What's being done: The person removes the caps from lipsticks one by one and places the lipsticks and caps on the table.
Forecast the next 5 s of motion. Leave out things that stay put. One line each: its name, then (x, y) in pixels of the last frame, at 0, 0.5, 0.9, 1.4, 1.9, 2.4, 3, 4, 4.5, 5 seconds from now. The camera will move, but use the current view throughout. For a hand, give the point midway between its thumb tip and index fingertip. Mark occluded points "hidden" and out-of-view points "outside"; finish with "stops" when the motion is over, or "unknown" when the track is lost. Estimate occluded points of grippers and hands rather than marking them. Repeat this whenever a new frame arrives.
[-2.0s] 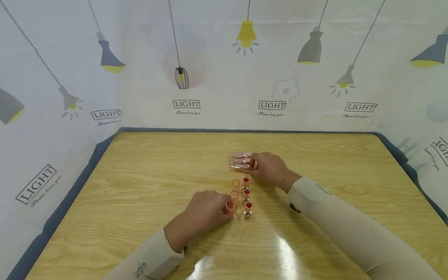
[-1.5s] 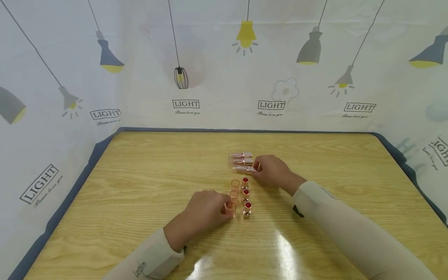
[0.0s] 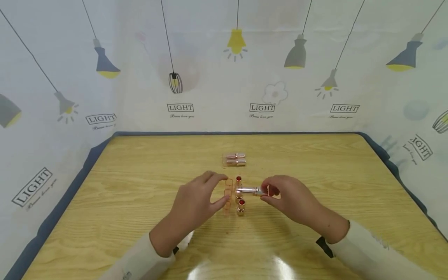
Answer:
rose-gold lipstick tube: (251, 191) (248, 205) (246, 207) (246, 206) (246, 207) (247, 209) (249, 209) stops
clear pink lipstick cap: (243, 191) (239, 205) (237, 207) (237, 206) (237, 207) (237, 209) (232, 208) (222, 209) (224, 212) (227, 217)
left hand: (230, 187) (244, 203) (240, 206) (240, 206) (240, 206) (240, 206) (236, 207) (225, 208) (226, 210) (226, 216)
right hand: (260, 195) (255, 206) (253, 207) (248, 205) (249, 207) (249, 207) (251, 209) stops

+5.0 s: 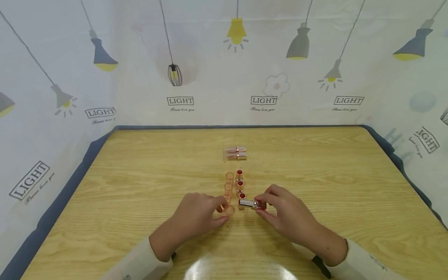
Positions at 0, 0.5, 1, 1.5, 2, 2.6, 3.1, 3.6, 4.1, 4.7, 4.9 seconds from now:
rose-gold lipstick tube: (253, 204) (249, 208) (244, 215) stops
right hand: (255, 205) (251, 207) (245, 215) (242, 216) (245, 215) (254, 210) (253, 173) (244, 160) (243, 157) stops

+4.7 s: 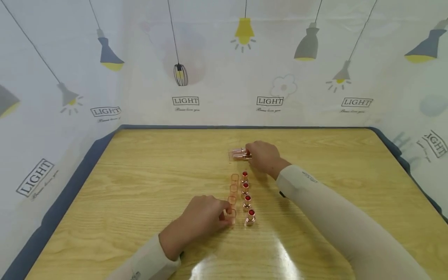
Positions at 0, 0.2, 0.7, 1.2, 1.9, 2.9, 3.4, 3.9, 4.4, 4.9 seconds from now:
rose-gold lipstick tube: (243, 156) (242, 157) (243, 157) (244, 157) (246, 160) (254, 170) (252, 174) (246, 174) stops
clear pink lipstick cap: (236, 157) (236, 157) (236, 157) (238, 155) (239, 158) (247, 169) (243, 172) (238, 173) stops
left hand: (230, 215) (229, 215) (229, 215) (229, 215) (226, 217) (224, 181) (240, 173) (243, 175) stops
right hand: (249, 157) (249, 156) (249, 156) (250, 158) (253, 162) (263, 175) (256, 177) (251, 177) stops

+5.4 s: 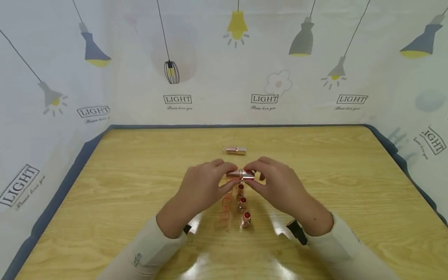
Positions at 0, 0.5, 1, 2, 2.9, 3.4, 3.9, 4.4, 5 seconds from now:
rose-gold lipstick tube: (241, 174) (241, 173) (241, 173) (241, 173) (241, 173) (241, 174) (241, 173) (244, 172) (247, 168)
clear pink lipstick cap: (232, 174) (232, 173) (232, 173) (232, 173) (231, 172) (230, 173) (230, 173) (226, 170) (219, 165)
left hand: (237, 174) (234, 173) (233, 174) (234, 173) (232, 174) (232, 174) (232, 175) (228, 170) (220, 166)

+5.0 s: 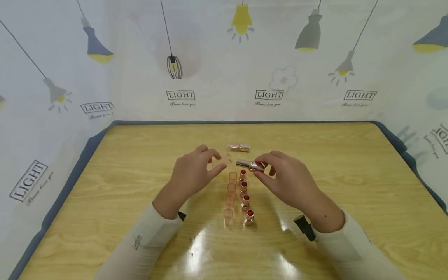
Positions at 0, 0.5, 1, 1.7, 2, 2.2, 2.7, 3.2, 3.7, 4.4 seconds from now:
rose-gold lipstick tube: (251, 166) (251, 165) (253, 165) (253, 165) (252, 166) (255, 162) (260, 152) (259, 152) (253, 157) (245, 163)
clear pink lipstick cap: (222, 163) (221, 159) (225, 163) (230, 167) stops
left hand: (223, 164) (223, 164) (227, 167) (231, 171) stops
right hand: (254, 169) (254, 170) (256, 169) (256, 169) (256, 169) (258, 165) (263, 155) (261, 156) (255, 160) (249, 165)

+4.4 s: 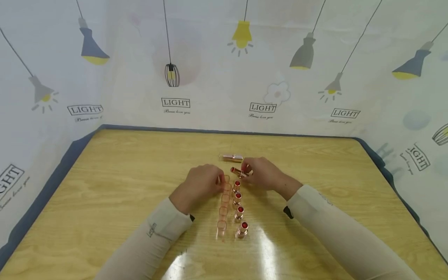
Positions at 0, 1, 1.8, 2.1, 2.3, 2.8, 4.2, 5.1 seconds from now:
rose-gold lipstick tube: (233, 159) (233, 159) (233, 159) (233, 158) (233, 158) (231, 158) (243, 157) (245, 176)
clear pink lipstick cap: (226, 158) (226, 158) (226, 158) (226, 158) (227, 158) (225, 160) (236, 154) (236, 175)
left hand: (223, 184) (223, 185) (225, 184) (224, 185) (224, 184) (224, 184) (223, 160) (236, 176)
right hand: (242, 175) (238, 180) (243, 158) (239, 151) (238, 150) (238, 155) (249, 162) (253, 179)

